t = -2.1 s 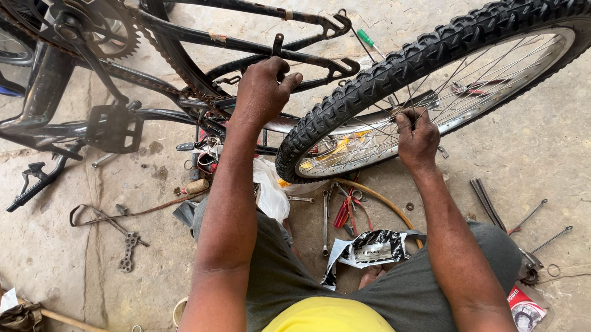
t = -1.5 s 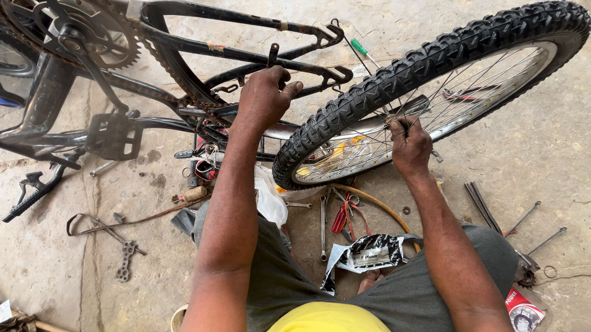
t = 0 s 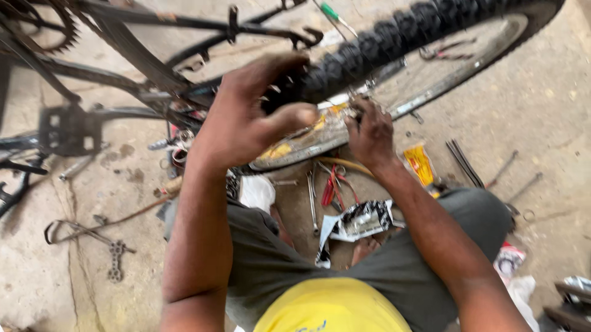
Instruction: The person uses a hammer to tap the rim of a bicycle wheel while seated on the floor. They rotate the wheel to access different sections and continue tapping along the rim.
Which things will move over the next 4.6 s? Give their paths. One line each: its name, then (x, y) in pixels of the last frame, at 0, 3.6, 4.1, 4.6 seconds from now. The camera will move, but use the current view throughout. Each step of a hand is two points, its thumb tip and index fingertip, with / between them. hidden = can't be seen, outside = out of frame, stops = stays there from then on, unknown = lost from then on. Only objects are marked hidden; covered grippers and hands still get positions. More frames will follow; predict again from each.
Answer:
bicycle wheel with knobby black tire: (379, 83) hidden (294, 120) (278, 114)
small oil bottle with red nozzle: (172, 186) (172, 186) (170, 213) (133, 237)
clear plastic box of metal parts: hidden (32, 260) (3, 279) (3, 279)
left hand: (309, 111)/(292, 57) (188, 237)/(187, 232) (168, 208)/(157, 215) (134, 230)/(123, 239)

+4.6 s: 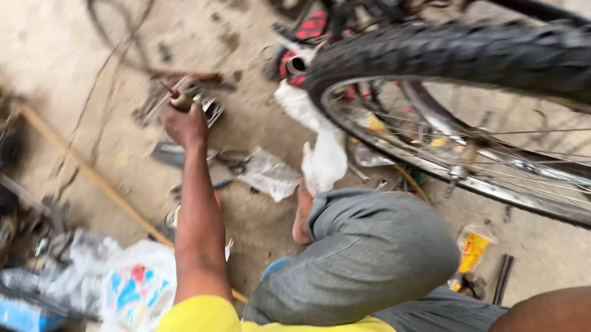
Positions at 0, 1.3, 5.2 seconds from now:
bicycle wheel with knobby black tire: (471, 129) (554, 180) hidden
small oil bottle with red nozzle: (179, 100) (211, 141) (211, 141)
left hand: (195, 99)/(178, 99) (218, 179)/(215, 162) unknown
right hand: (571, 177)/(560, 170) outside (519, 272)/(515, 262)

